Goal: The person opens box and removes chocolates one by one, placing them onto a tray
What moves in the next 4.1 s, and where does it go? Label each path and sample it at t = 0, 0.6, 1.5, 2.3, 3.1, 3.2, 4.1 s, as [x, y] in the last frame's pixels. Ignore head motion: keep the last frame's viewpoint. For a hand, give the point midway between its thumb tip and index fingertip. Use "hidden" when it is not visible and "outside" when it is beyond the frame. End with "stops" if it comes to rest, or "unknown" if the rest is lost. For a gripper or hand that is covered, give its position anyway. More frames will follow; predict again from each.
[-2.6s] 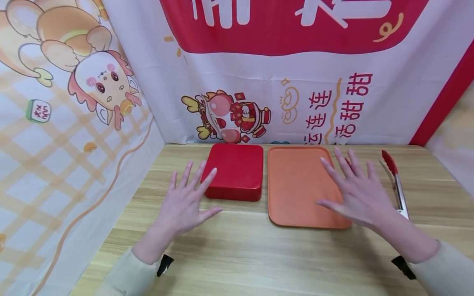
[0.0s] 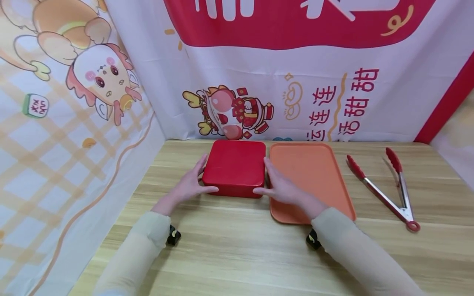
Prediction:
right hand: [255, 173] [254, 171] [253, 172] [252, 171] [251, 165] [250, 165] [257, 163]

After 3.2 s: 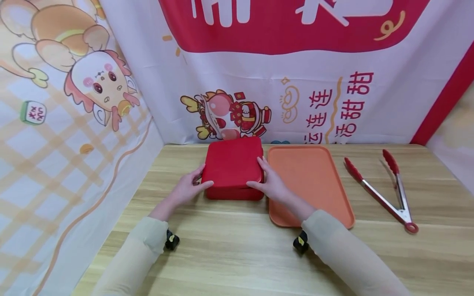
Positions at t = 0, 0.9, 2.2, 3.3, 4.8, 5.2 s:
red square box lid: [233, 162] [235, 162] [233, 207] [232, 232] [229, 234] [229, 235]
left hand: [206, 172] [203, 173] [195, 215] [196, 230] stops
right hand: [249, 168] [255, 166] [261, 201] [258, 219] [254, 222] [254, 223]

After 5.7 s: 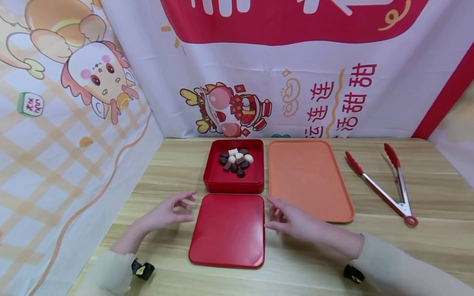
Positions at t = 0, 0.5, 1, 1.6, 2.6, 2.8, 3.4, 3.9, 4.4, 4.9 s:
red-tipped metal tongs: [387, 185] [387, 185] [387, 185] [387, 185] [387, 185] [382, 181] [385, 175] [389, 166] [381, 157] [354, 145]
left hand: [193, 204] [199, 168] [207, 166] stops
right hand: [259, 209] [286, 191] [320, 178] [372, 171] [380, 175] [378, 176] [380, 186] [392, 177] [381, 165] [355, 152]

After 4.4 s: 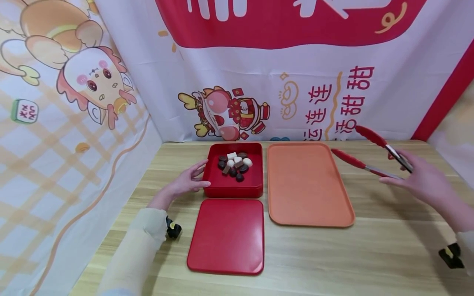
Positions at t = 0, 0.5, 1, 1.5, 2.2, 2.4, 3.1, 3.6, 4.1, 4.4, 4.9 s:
red-tipped metal tongs: [380, 160] [352, 149] [318, 142] [291, 141] [260, 157] [259, 158] [257, 161] [257, 162] [258, 154] [266, 149] [291, 140]
dark round chocolate: [239, 178] [239, 178] [239, 178] [239, 178] [239, 178] [239, 178] [239, 178] [239, 177] [236, 168] [242, 161] [262, 150]
right hand: [380, 168] [354, 155] [324, 145] [298, 142] [270, 155] [267, 156] [265, 158] [264, 160] [267, 152] [275, 145] [300, 137]

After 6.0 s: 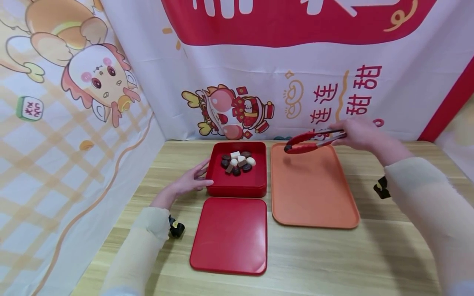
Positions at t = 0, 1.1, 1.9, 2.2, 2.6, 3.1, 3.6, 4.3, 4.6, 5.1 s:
red-tipped metal tongs: [317, 141] [309, 146] [315, 138] [313, 133] [304, 133] [286, 140] [266, 153] [256, 160] stops
right hand: [325, 137] [317, 144] [322, 136] [320, 130] [312, 130] [295, 137] [275, 148] [262, 154] stops

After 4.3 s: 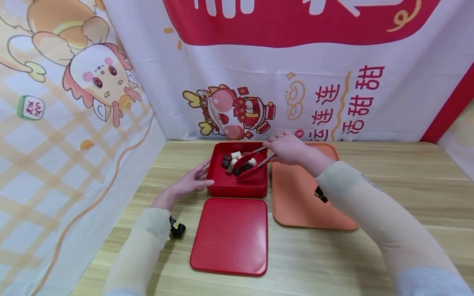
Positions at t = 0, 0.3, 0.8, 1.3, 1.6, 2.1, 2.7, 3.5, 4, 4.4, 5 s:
red-tipped metal tongs: [257, 160] [256, 163] [257, 163] [257, 162] [258, 160] [262, 158] [264, 160] [264, 159] [270, 152] [291, 144] [320, 142]
dark round chocolate: [237, 173] [237, 175] [237, 175] [237, 175] [238, 175] [247, 175] [247, 175] [246, 171] [248, 162] [266, 152] [292, 147]
right hand: [263, 155] [262, 157] [264, 158] [264, 156] [266, 155] [269, 153] [270, 154] [270, 155] [278, 147] [300, 139] [331, 139]

